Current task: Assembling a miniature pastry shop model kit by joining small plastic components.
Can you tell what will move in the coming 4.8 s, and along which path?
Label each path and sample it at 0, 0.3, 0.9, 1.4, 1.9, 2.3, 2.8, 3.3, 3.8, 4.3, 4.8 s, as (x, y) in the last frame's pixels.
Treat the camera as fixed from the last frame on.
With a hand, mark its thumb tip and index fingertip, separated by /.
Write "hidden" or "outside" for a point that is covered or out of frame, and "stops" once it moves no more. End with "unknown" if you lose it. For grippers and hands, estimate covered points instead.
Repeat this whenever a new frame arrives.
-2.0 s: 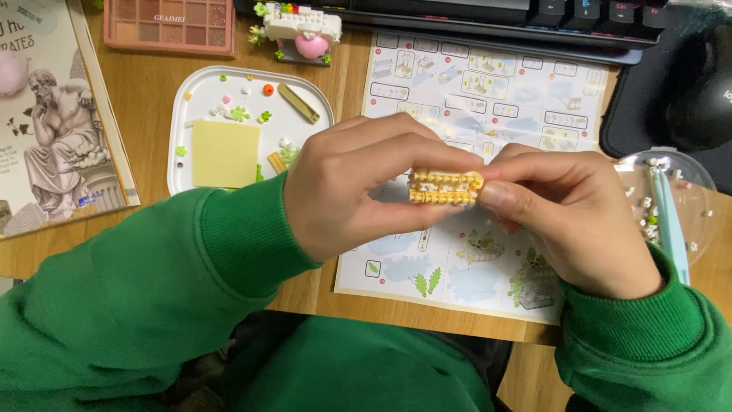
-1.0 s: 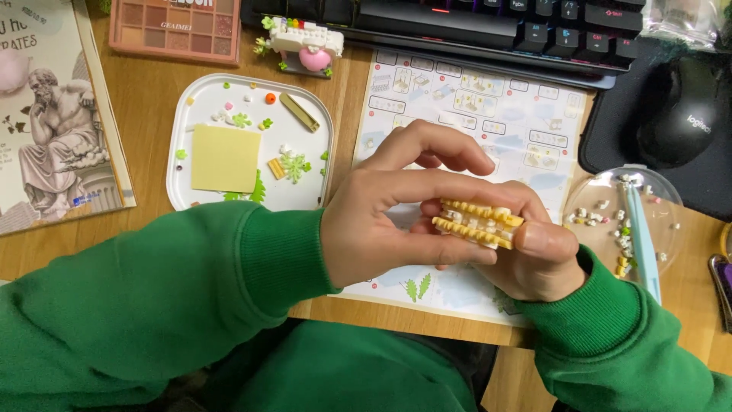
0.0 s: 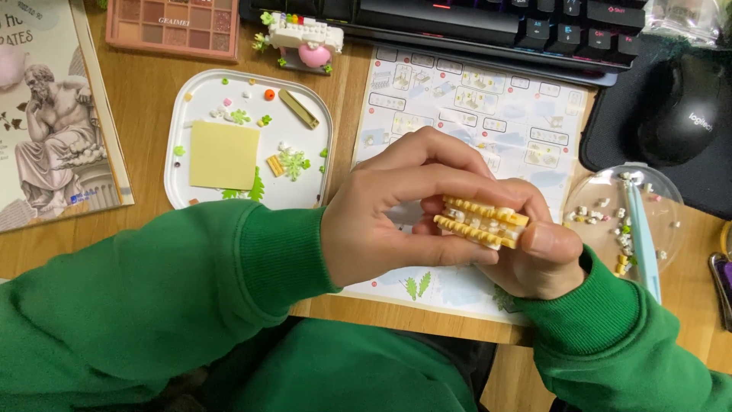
long yellow and white brick assembly: (477, 222) (478, 222) (453, 181) (432, 179) (427, 216) (422, 250) (422, 250) (423, 241) (425, 232) (99, 305) (196, 373)
small rounded yellow and white brick piece: (517, 224) (517, 223) (475, 175) (520, 143) outside outside outside (513, 260) (486, 207) (472, 176) (472, 176)
small yellow studded plate: (276, 165) (276, 165) (276, 165) (276, 165) (276, 165) (276, 165) (276, 165) (276, 165) (276, 165) (255, 134) (319, 309)
left hand: (483, 259)/(506, 198) (483, 260)/(504, 198) (465, 205)/(475, 161) (430, 191)/(447, 154) outside outside outside (444, 191)/(470, 157) (414, 224)/(422, 218) (132, 309)/(102, 246) (242, 368)/(204, 318)
right hand: (519, 237)/(445, 213) (522, 238)/(443, 207) (484, 189)/(471, 165) (521, 164)/(540, 156) outside outside outside (526, 305)/(525, 283) (493, 239)/(496, 230) (251, 153)/(239, 137) (299, 341)/(312, 329)

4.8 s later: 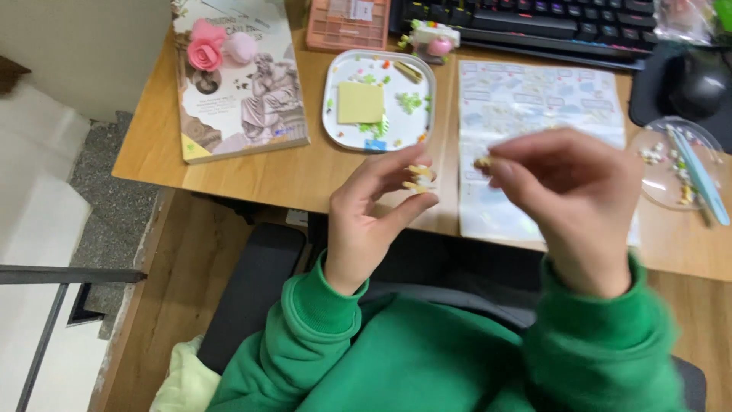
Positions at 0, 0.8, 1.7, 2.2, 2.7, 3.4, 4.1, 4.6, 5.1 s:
long yellow and white brick assembly: (420, 179) outside outside outside outside outside outside outside outside
small yellow studded plate: (483, 164) (586, 350) outside outside outside outside outside outside outside
left hand: (434, 199)/(418, 151) (610, 408)/(627, 380) outside outside outside outside outside outside outside
right hand: (486, 161)/(494, 153) (589, 363)/(596, 343) outside outside outside outside outside outside outside

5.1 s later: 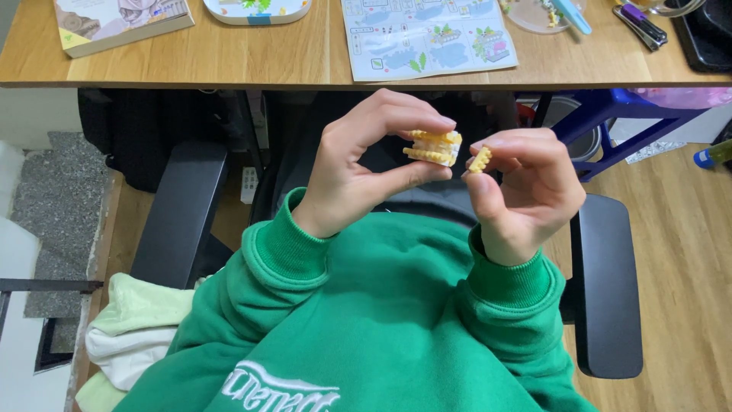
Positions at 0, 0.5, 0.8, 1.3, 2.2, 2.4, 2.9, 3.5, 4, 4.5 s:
long yellow and white brick assembly: (433, 148) (373, 28) outside outside hidden hidden hidden hidden hidden outside
small yellow studded plate: (479, 160) (447, 32) outside outside stops
left hand: (451, 173)/(447, 126) (384, 49)/(373, 9) outside outside outside outside outside outside outside outside
right hand: (475, 167)/(499, 148) (448, 49)/(452, 37) (433, 17)/outside outside outside outside outside outside outside outside

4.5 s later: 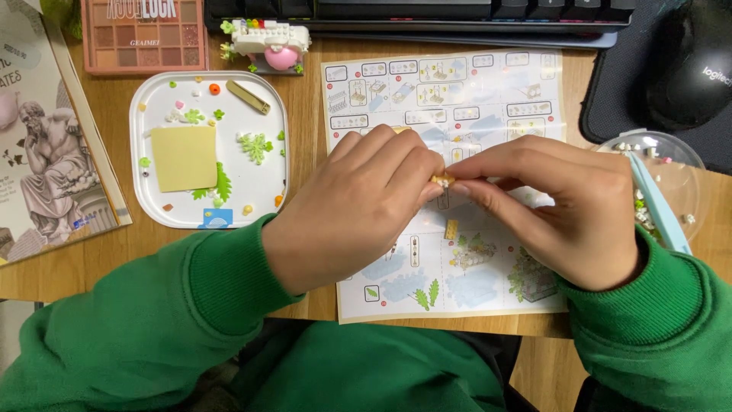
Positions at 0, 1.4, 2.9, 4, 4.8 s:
small rounded yellow and white brick piece: (443, 180) (444, 181) (405, 192) hidden hidden
small yellow studded plate: (451, 230) (451, 230) (451, 230) (451, 230) (474, 236)
left hand: (440, 183)/(427, 176) (434, 194)/(416, 190) (411, 201)/(389, 197) (405, 211)/(366, 212) (464, 261)/(487, 228)
right hand: (457, 185)/(452, 172) (450, 193)/(452, 178) (507, 100)/(495, 57) (510, 169)/(511, 172) (494, 245)/(497, 234)

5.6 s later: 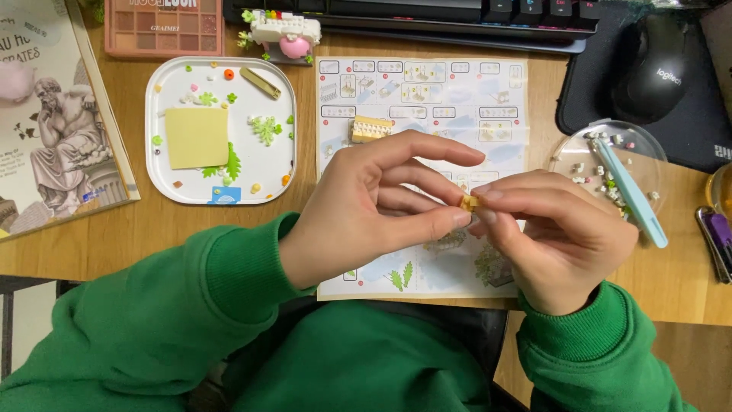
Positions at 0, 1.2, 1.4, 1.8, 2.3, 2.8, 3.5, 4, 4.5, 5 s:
small yellow studded plate: (469, 203) (462, 225) (462, 223) (458, 214) (469, 198) (472, 172) (469, 170) (470, 167) (475, 167) (474, 183)
tiny yellow piece: (434, 172) (434, 172) (434, 172) (434, 172) (434, 173) (435, 173) (443, 175) (450, 176) (458, 179) (468, 182)
left hand: (463, 222)/(476, 167) (445, 235)/(458, 235) (451, 235)/(451, 230) (438, 216)/(442, 225) (462, 209)/(440, 177) (429, 171)/(421, 171) (438, 154)/(422, 164) (451, 156)/(426, 166) (460, 166)/(447, 172) (471, 186)/(480, 150)
right hand: (485, 201)/(488, 196) (477, 231)/(480, 221) (478, 228)/(482, 217) (474, 218)/(474, 209) (481, 199)/(479, 189) (483, 170)/(482, 169) (481, 168)/(480, 167) (484, 163)/(484, 164) (489, 163)/(488, 164) (483, 183)/(486, 186)

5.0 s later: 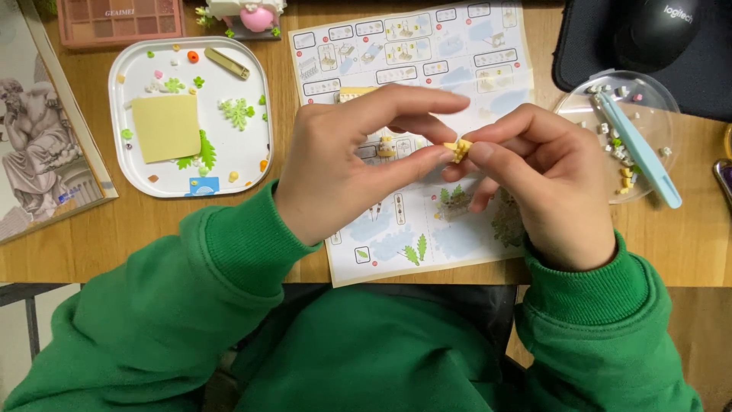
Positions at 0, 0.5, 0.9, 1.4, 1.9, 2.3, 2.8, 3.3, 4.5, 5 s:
small rounded yellow and white brick piece: (387, 145) (387, 145) (387, 145) (387, 145) (387, 145) (387, 145) (387, 145) (387, 145) (429, 150) (428, 148)
small yellow studded plate: (461, 149) (460, 159) (463, 159) (469, 153) (472, 158) (475, 164) (461, 172) (451, 135) (437, 144) (435, 143)
left hand: (452, 150)/(457, 107) (450, 159)/(465, 123) (456, 155)/(475, 129) (455, 146)/(477, 127) (449, 158)/(484, 156) (449, 167)/(465, 150) (443, 161)/(436, 168) (374, 122)/(381, 110) (420, 154)/(435, 136) (417, 153)/(432, 133)
right hand: (472, 148)/(476, 151) (474, 153)/(473, 158) (466, 167)/(457, 158) (464, 162)/(458, 151) (476, 153)/(465, 141) (467, 166)/(476, 145) (456, 171)/(461, 155) (448, 142)/(451, 121) (441, 150)/(444, 140) (439, 150)/(448, 143)

